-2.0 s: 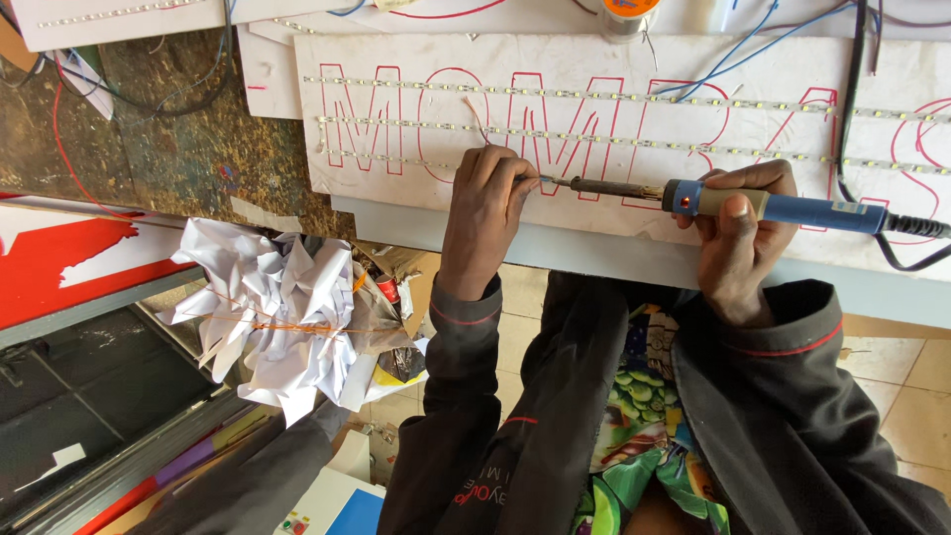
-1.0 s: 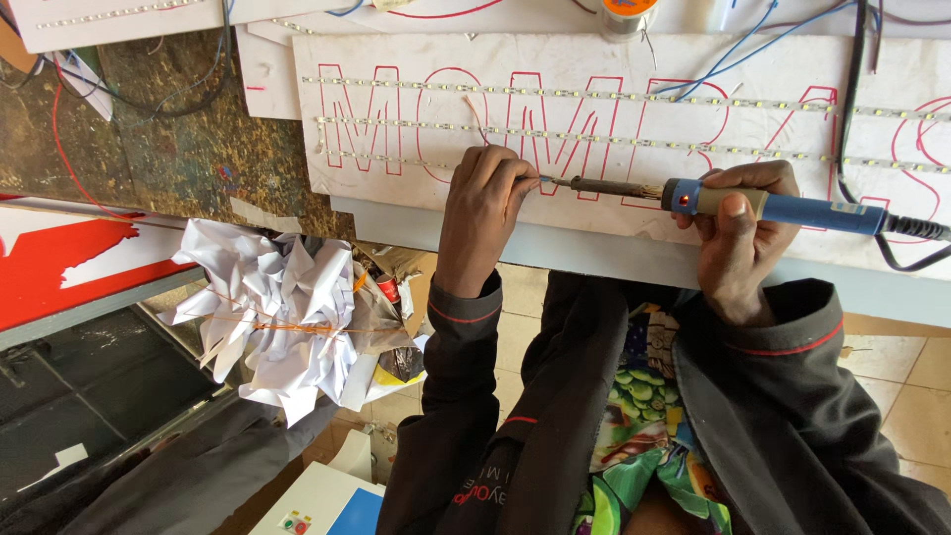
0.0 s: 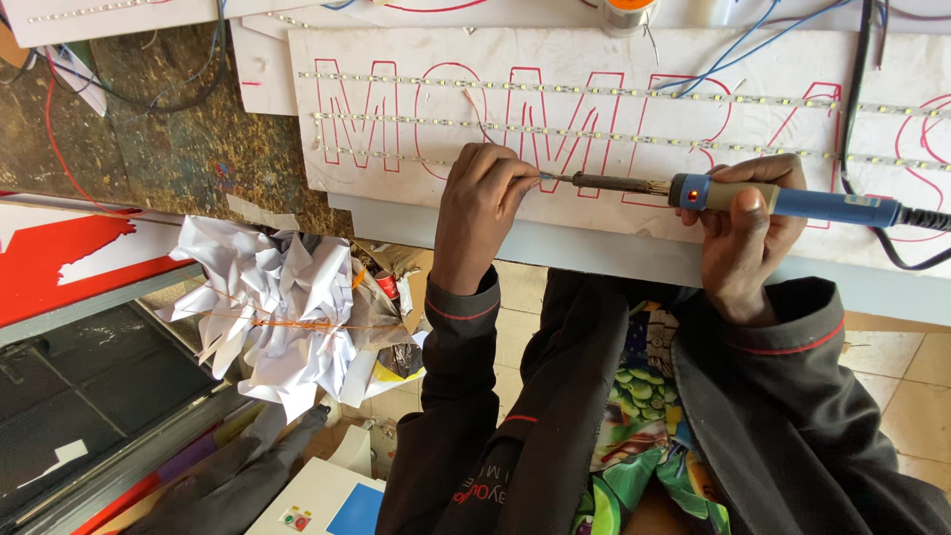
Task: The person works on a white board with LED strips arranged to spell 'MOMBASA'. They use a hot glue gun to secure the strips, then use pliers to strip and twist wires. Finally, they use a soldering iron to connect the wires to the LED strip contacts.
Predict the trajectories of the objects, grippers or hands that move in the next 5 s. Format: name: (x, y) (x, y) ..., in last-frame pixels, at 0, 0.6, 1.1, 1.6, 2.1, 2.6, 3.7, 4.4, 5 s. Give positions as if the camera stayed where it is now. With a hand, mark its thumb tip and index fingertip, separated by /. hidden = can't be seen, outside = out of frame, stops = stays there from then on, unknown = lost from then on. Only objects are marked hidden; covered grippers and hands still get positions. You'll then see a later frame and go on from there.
left hand: (532, 172)/(528, 178) (519, 172)/(523, 168) (517, 167)/(516, 167) (525, 174)/(531, 173) (529, 171)/(536, 169) (523, 165)/(528, 170) (506, 154)/(520, 163) (537, 163)/(534, 170) (534, 160)/(533, 172)

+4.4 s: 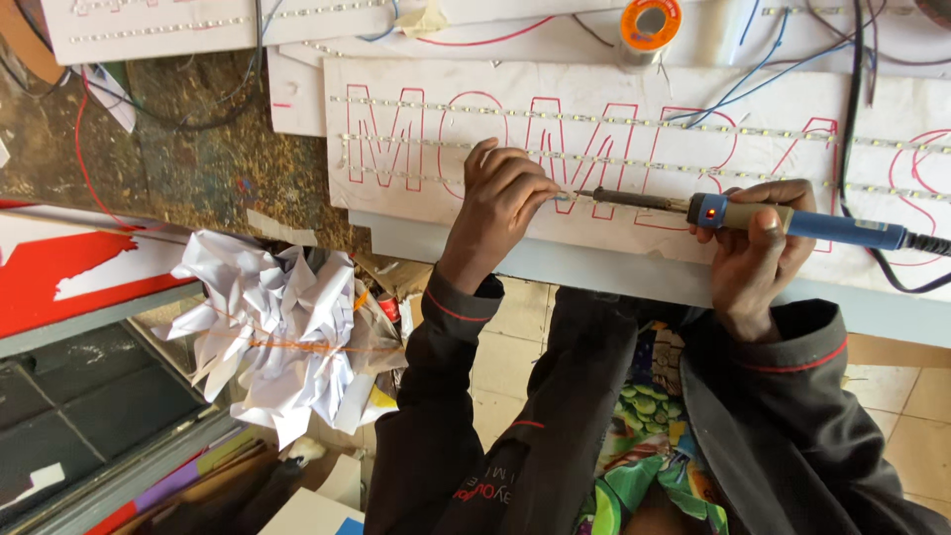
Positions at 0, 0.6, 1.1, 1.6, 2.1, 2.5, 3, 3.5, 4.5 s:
blue soldering iron: (733, 214) (730, 216) (729, 217) (730, 217) (728, 215) (731, 216) (732, 217) (733, 217) (927, 135)
short blue wire: (560, 195) (562, 198) (561, 197) (563, 198) (563, 197) (563, 197) (564, 197) (565, 197) (520, 197)
left hand: (553, 187)/(551, 193) (550, 184)/(550, 195) (548, 187)/(552, 193) (547, 188)/(550, 196) (551, 191)/(549, 200) (548, 191)/(550, 201) (544, 188)/(550, 200) (544, 185)/(549, 200) (503, 174)/(506, 151)
right hand: (769, 209)/(745, 205) (762, 210)/(742, 205) (761, 207)/(740, 206) (761, 209)/(742, 206) (761, 206)/(743, 204) (768, 210)/(744, 206) (768, 211)/(745, 206) (770, 209)/(746, 205) outside/(931, 158)

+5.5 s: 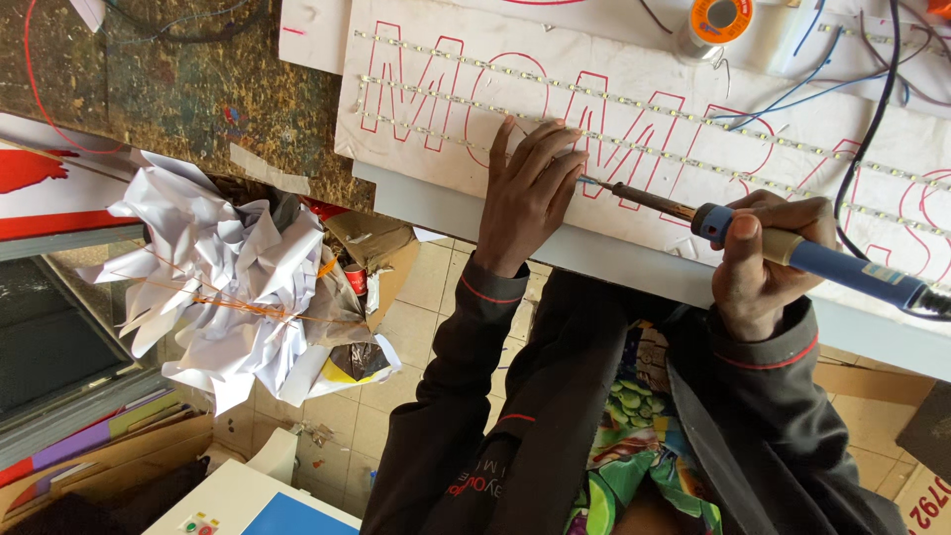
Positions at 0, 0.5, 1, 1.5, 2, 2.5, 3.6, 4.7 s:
blue soldering iron: (739, 235) (747, 243) (840, 218) (744, 227) (779, 226) (891, 194) (945, 167) (907, 202)
short blue wire: (584, 178) (584, 179) (577, 176) (589, 177) (590, 177) (563, 169) stops
left hand: (575, 164)/(583, 161) (574, 165)/(581, 163) (560, 164)/(568, 159) (577, 167)/(579, 167) (573, 165)/(578, 164) (562, 174)/(573, 169) (677, 265)/(679, 273) (788, 277)/(800, 238)
right hand: (746, 223)/(757, 223) (755, 229)/(768, 234) (867, 195)/(863, 216) (749, 212)/(759, 220) (796, 204)/(801, 216) (913, 177)/(901, 195) outside (912, 261)/(916, 211)

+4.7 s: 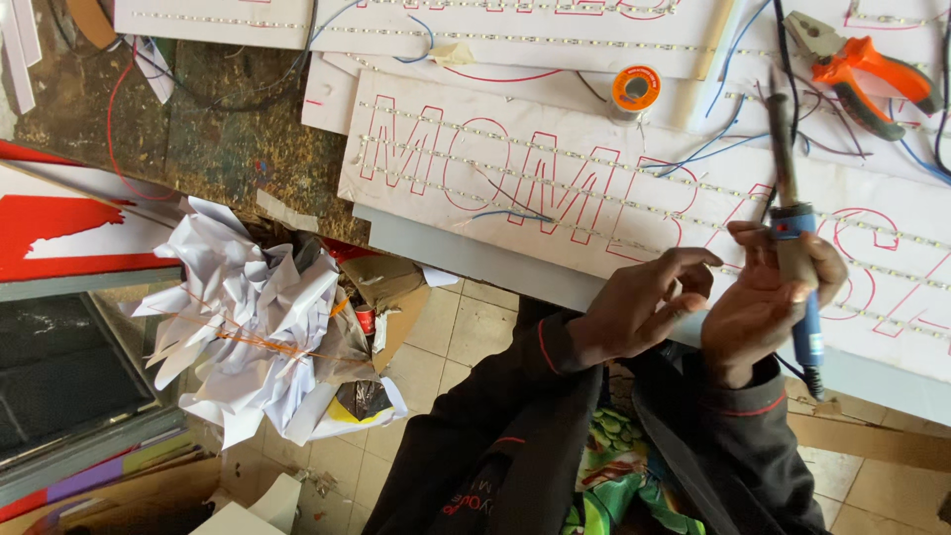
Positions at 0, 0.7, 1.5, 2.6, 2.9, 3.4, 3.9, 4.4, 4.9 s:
blue soldering iron: (794, 238) (680, 255) (624, 240) (529, 236) (527, 239) (522, 232) (528, 228) stops
black hot glue gun: hidden hidden hidden (927, 123) (712, 193) (705, 198) (694, 212) stops
left hand: (703, 302)/(719, 271) (678, 287)/(687, 292) (660, 263)/(666, 248) (569, 248)/(577, 271) (565, 249)/(575, 269) (558, 242)/(563, 253) (563, 243)/(564, 254) (567, 244)/(563, 261) (565, 245)/(559, 264)
right hand: (801, 287)/(806, 246) (678, 332)/(740, 260) (639, 288)/(661, 232) outside/(921, 86) (719, 231)/(716, 162) (690, 227)/(700, 229) (683, 229)/(692, 229) (687, 227)/(707, 269) (681, 233)/(695, 260)

